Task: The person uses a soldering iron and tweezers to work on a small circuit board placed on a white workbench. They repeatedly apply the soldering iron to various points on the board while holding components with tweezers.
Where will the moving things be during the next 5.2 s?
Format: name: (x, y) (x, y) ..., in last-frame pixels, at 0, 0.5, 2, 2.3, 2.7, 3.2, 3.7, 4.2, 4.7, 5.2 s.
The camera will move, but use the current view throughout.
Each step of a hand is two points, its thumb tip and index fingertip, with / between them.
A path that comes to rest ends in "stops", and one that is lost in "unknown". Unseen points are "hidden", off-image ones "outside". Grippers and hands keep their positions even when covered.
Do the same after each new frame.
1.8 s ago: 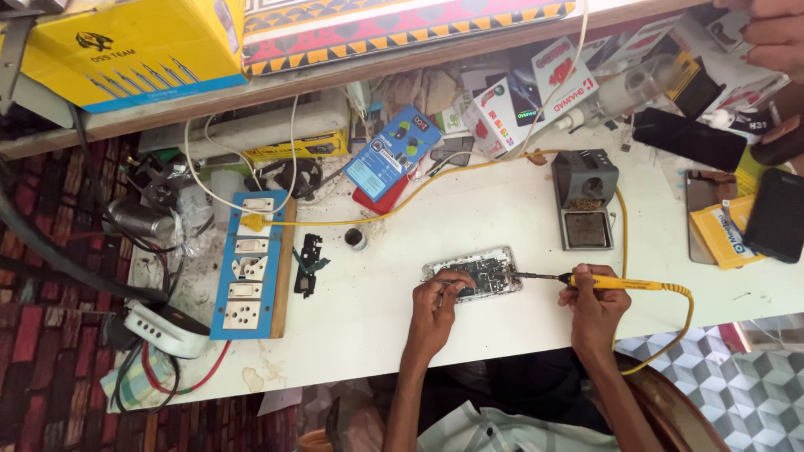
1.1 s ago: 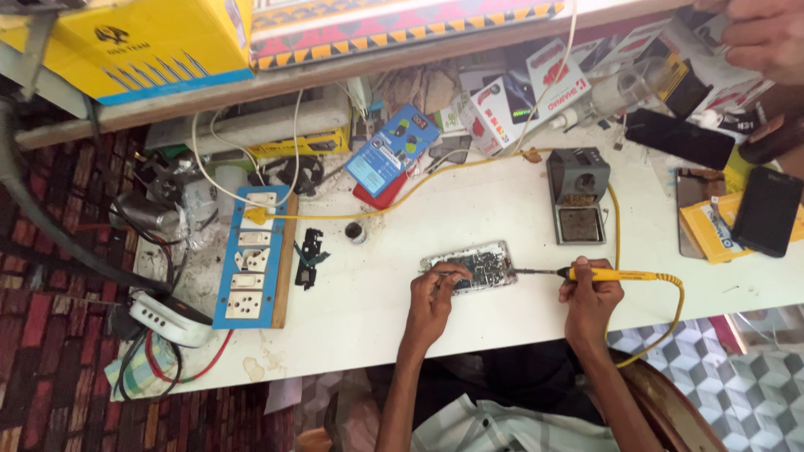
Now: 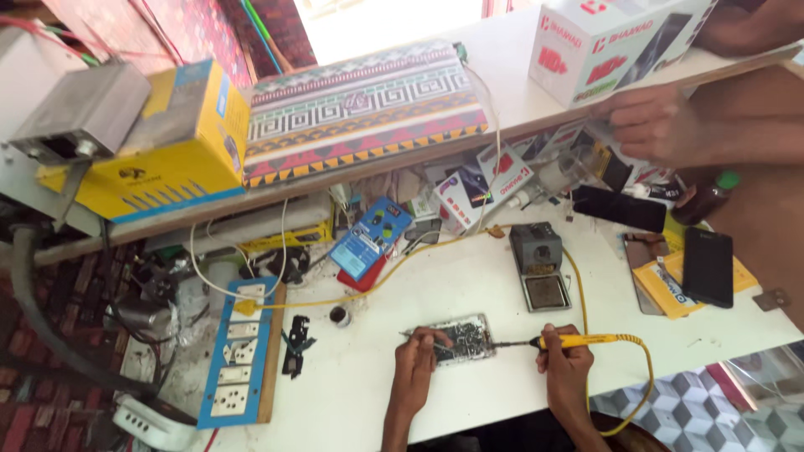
opened white phone with exposed circuit board: (454, 340) (454, 340) (454, 340) (454, 340) (448, 342) (454, 351) (457, 358) (442, 355) (454, 341) (449, 337)
thin metal tweezers: (425, 342) (423, 346) (419, 351) (406, 342) (420, 318) (421, 344) (438, 302) (393, 341) (415, 362) (394, 339)
left hand: (429, 335)/(443, 345) (428, 343)/(444, 352) (434, 345)/(443, 353) (411, 335)/(425, 337) (433, 331)/(426, 322) (434, 357)/(412, 355) (443, 319)/(436, 306) (403, 357)/(391, 364) (442, 380)/(413, 382) (416, 348)/(397, 351)
right hand: (549, 328)/(545, 343) (553, 325)/(550, 335) (544, 323)/(543, 335) (553, 320)/(552, 335) (556, 321)/(554, 335) (559, 319)/(555, 335) (562, 322)/(558, 336) (562, 319)/(561, 335) (562, 317)/(560, 330) (554, 318)/(553, 334)

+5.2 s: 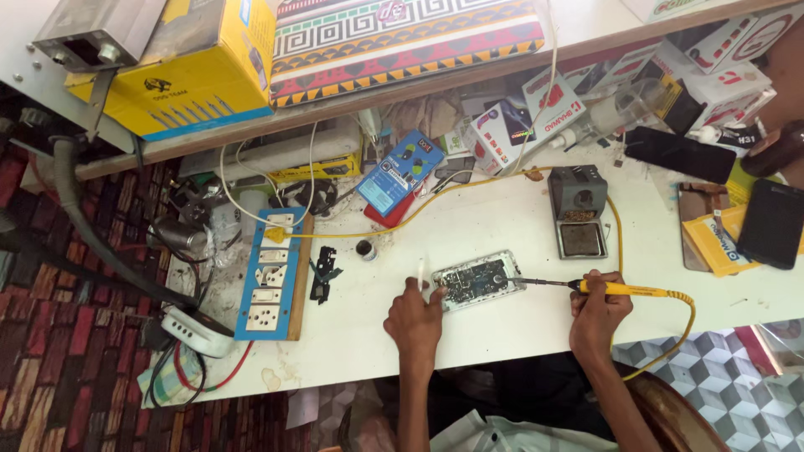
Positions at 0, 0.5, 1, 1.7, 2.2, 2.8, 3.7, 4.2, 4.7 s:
thin metal tweezers: (421, 277) (428, 272) (442, 267) (447, 269) (469, 276) (501, 286) (442, 263) stops
left hand: (442, 289)/(423, 289) (422, 261)/(436, 255) (442, 263)/(458, 261) (449, 269)/(458, 266) (597, 346)/(605, 348) (508, 296)/(522, 280) (446, 260)/(457, 254) (453, 262)/(460, 259) (454, 263)/(462, 263)

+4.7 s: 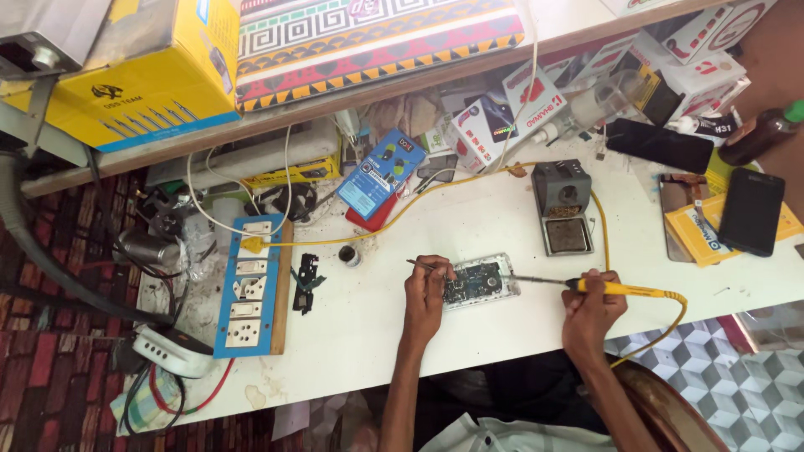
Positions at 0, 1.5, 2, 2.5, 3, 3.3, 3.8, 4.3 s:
left hand: (440, 265)/(448, 265) (437, 263)/(449, 264) (427, 255)/(441, 255) (433, 259)/(445, 259) (441, 267)/(451, 271) stops
right hand: (595, 268)/(590, 285) (584, 263)/(582, 285) (581, 266)/(580, 290) (580, 268)/(579, 289) (580, 267)/(581, 288) (585, 268)/(582, 289) (574, 276)/(575, 293) (581, 277)/(578, 296)

